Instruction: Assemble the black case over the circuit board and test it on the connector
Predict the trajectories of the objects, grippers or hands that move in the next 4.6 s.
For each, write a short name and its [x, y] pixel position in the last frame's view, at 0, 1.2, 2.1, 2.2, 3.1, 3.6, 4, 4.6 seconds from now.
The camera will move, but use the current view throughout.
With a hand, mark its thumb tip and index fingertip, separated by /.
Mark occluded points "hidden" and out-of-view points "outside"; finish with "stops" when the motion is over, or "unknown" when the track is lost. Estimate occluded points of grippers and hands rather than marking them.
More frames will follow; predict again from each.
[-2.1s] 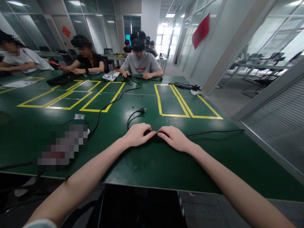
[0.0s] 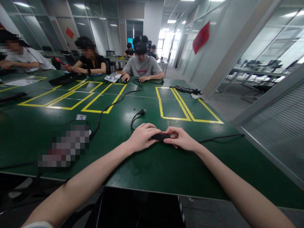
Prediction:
black plastic case lid: [161, 136] [210, 119] [211, 118] [211, 118] [212, 118] [189, 121] [153, 131] [154, 128]
black plastic case base: [161, 139] [209, 122] [210, 122] [210, 122] [209, 123] [187, 125] [152, 138] [153, 140]
circuit board with power cord: hidden hidden [210, 119] [210, 119] [210, 120] [187, 122] [152, 136] [152, 135]
left hand: [158, 139]/[163, 131] [155, 136]/[159, 132] [154, 137]/[158, 134] [154, 138]/[157, 134] [154, 138]/[158, 136] [152, 135]/[155, 130] [155, 140]/[152, 134] [148, 141]/[154, 130]
right hand: [163, 141]/[166, 137] [212, 121]/[215, 119] [208, 122]/[212, 120] [209, 121]/[213, 120] [211, 120]/[214, 119] [185, 124]/[186, 121] [152, 140]/[148, 135] [159, 135]/[159, 137]

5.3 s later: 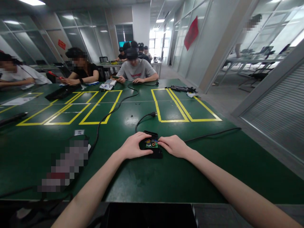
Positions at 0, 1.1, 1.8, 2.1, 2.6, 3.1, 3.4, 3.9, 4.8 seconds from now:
circuit board with power cord: [152, 144] [151, 146] [153, 152] [153, 149] stops
left hand: [151, 153]/[152, 138] [144, 146]/[147, 143] [145, 152]/[144, 154] [143, 149]/[145, 149] [142, 148]/[144, 149] [144, 147]/[142, 150] [144, 147]/[141, 151] [144, 139]/[143, 136] [141, 141]/[142, 141]
right hand: [158, 143]/[158, 145] [156, 149]/[155, 144] [163, 150]/[165, 154] [160, 148]/[163, 151] [161, 148]/[162, 150] [161, 145]/[164, 151] [162, 146]/[163, 150] [160, 141]/[159, 140] [162, 142]/[157, 139]

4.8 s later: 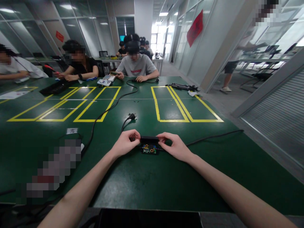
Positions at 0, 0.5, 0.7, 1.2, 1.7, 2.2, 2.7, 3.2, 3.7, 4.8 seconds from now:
black plastic case lid: [150, 140] [150, 147] [150, 147] [151, 147] [152, 148] [155, 150] [155, 146] [154, 139] [157, 143] [200, 117]
black plastic case base: [150, 153] [150, 153] [150, 153] [151, 152] [152, 152] [155, 154] [155, 151] [154, 143] [157, 146] [199, 119]
left hand: [138, 141]/[139, 141] [142, 141]/[140, 147] [145, 144]/[139, 148] [154, 149]/[144, 149] [157, 155]/[144, 153] [157, 156]/[157, 144] [147, 150]/[153, 144] [151, 144]/[152, 138] [153, 146]/[156, 141] [153, 149]/[152, 150]
right hand: [160, 143]/[156, 139] [161, 146]/[156, 147] [158, 147]/[156, 147] [154, 155]/[153, 148] [155, 151]/[157, 152] [157, 143]/[159, 151] [153, 153]/[153, 144] [157, 144]/[155, 140] [157, 149]/[158, 144] [201, 120]/[206, 119]

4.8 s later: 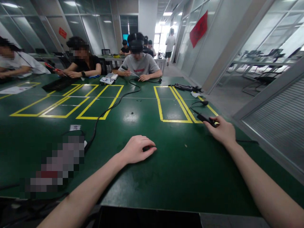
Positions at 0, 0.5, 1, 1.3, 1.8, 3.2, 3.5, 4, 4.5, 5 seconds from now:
black plastic case lid: [203, 118] [204, 119] [208, 119] [209, 119] [209, 118] [156, 140] [155, 139] [159, 135] stops
black plastic case base: [202, 121] [203, 122] [206, 126] [206, 125] [205, 124] [162, 159] stops
circuit board with power cord: hidden hidden [205, 122] [205, 121] [206, 120] [161, 150] [159, 150] [160, 146] [158, 144] [161, 149]
left hand: [156, 149]/[155, 150] [154, 148]/[154, 149] [153, 147]/[154, 149] [154, 147]/[154, 149] [154, 147]/[154, 149] [155, 158]/[156, 142] [155, 159]/[158, 143] [152, 145]/[154, 143] [149, 142]/[149, 143] [151, 147]/[150, 150]
right hand: [205, 122]/[210, 121] [204, 122]/[207, 121] [210, 119]/[212, 120] [202, 123]/[206, 123] [204, 121]/[207, 120] [162, 155]/[157, 149] [160, 154]/[155, 147] [160, 150]/[157, 142] [161, 146]/[157, 139] [171, 147]/[170, 149]

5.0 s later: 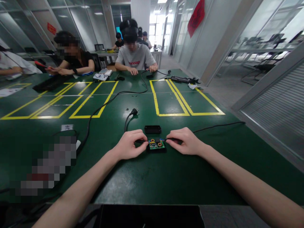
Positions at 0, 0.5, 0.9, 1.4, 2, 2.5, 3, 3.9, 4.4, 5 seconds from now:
black plastic case lid: [153, 129] [153, 129] [153, 129] [153, 129] [152, 130] [153, 130] [153, 130] [153, 136] [152, 137] [153, 139]
black plastic case base: [157, 149] [154, 143] stops
circuit board with power cord: [156, 144] [154, 139] [154, 138] [154, 138] [153, 139] [153, 139] [153, 139] [153, 139] hidden hidden
left hand: [146, 142]/[146, 145] [146, 138]/[146, 139] [145, 137]/[147, 138] [143, 138]/[145, 141] [142, 132]/[144, 128] [144, 131]/[144, 130] [143, 131]/[144, 131] [142, 133]/[145, 134] [145, 133]/[145, 134] [151, 145]/[154, 136]
right hand: [167, 141]/[166, 144] [163, 140]/[161, 140] [164, 139]/[164, 140] [163, 139]/[164, 141] [161, 131]/[157, 128] [163, 131]/[159, 126] [162, 131]/[158, 126] [164, 137]/[157, 136] [160, 143]/[157, 138] [161, 145]/[157, 139]

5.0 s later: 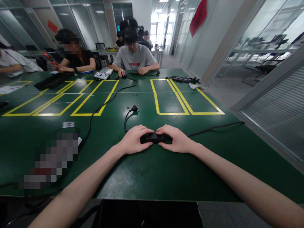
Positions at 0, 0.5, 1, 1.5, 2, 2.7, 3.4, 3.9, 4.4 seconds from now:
black plastic case lid: [153, 137] [156, 139] [156, 138] [155, 139] [155, 135] [160, 137] [160, 140] [162, 136] hidden
black plastic case base: [153, 141] [156, 143] [156, 143] [155, 144] [155, 139] [160, 142] [160, 143] [162, 140] hidden
left hand: [151, 143]/[154, 135] [156, 145]/[153, 140] [157, 145]/[155, 136] [154, 135]/[156, 141] [155, 141]/[156, 133] [153, 140]/[160, 132] [157, 145]/[157, 138] [157, 145]/[160, 134] [155, 141]/[158, 136]
right hand: [160, 143]/[157, 138] [158, 144]/[155, 138] [159, 144]/[156, 136] [162, 143]/[153, 141] [159, 139]/[156, 134] [161, 132]/[164, 130] [163, 147]/[160, 141] [164, 139]/[163, 134] unknown

